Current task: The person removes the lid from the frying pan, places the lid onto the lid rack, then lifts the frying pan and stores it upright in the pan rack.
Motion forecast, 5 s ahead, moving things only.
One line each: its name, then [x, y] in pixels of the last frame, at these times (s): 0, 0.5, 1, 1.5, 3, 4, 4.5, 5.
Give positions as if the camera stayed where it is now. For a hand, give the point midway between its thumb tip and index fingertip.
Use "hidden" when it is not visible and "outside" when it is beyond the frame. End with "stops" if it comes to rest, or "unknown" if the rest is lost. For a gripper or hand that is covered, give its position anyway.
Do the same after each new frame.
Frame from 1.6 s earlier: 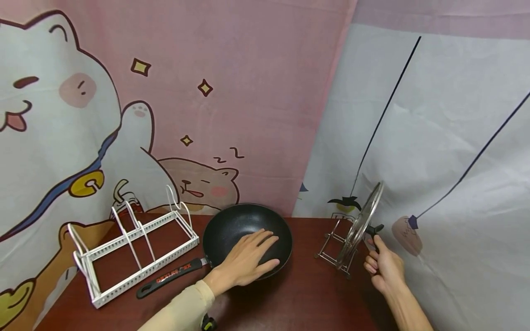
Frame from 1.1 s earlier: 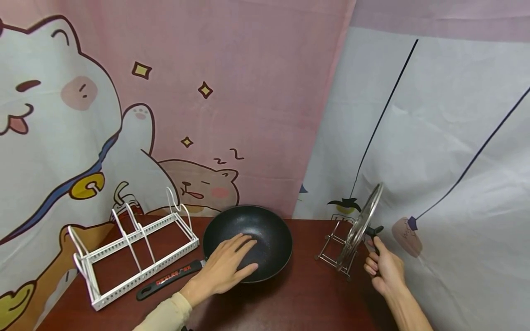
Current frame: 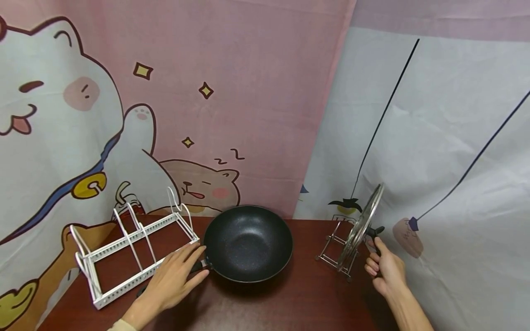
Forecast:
left hand: [212, 259] [195, 266] [187, 273] [185, 278] stops
right hand: [380, 241] [380, 240] [380, 241] [379, 241] [390, 239] [384, 222] [352, 224] [311, 238]

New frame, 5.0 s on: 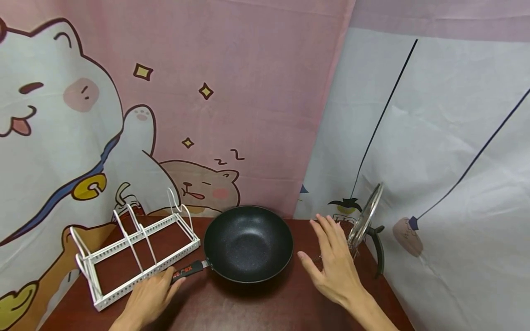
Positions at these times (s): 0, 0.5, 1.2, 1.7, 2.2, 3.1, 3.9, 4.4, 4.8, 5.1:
left hand: [183, 282] [183, 282] [183, 282] [184, 283] [187, 287] [193, 292] [195, 296] [201, 300] [203, 300] [205, 302]
right hand: [312, 237] [294, 251] [289, 263] [290, 261] [291, 256] [288, 259] [289, 256] [291, 253] stops

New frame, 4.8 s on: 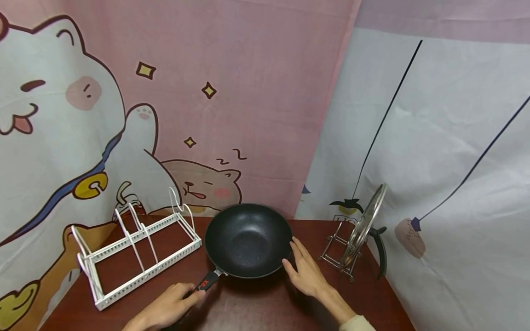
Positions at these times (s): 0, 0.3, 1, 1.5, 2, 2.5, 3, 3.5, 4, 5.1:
left hand: [206, 300] [208, 302] [213, 305] [216, 306] [222, 308] [227, 309] [233, 310] [243, 310] [251, 312] [254, 310]

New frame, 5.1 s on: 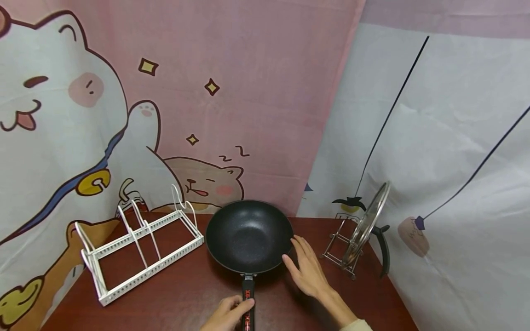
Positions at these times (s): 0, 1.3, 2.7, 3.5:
left hand: [257, 308] [255, 288] [265, 285] [263, 284]
right hand: [293, 248] [258, 311] [236, 326] [240, 323]

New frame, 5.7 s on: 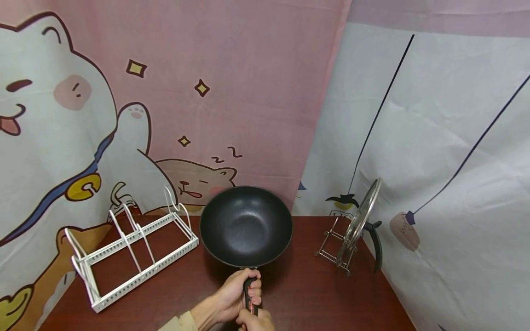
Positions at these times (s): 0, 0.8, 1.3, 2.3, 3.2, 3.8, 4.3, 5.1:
black frying pan: [246, 227] [242, 213] [232, 206] [215, 190] [202, 182] [194, 179] [187, 178] [179, 177]
left hand: [263, 278] [264, 263] [260, 256] [247, 244] [233, 233] [227, 229] [220, 227] [212, 228]

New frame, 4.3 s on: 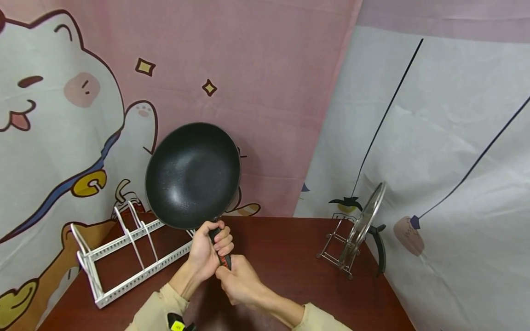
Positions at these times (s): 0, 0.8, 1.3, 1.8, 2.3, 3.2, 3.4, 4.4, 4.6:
black frying pan: [193, 177] [185, 176] [178, 175] [173, 175] [166, 178] [158, 185] [157, 188] [156, 199] [156, 200]
left hand: [224, 226] [216, 227] [210, 226] [204, 228] [197, 232] [188, 237] [187, 237] stops
right hand: [225, 278] [221, 274] [216, 272] [211, 272] [207, 274] [199, 278] [197, 277] [199, 281] [199, 281]

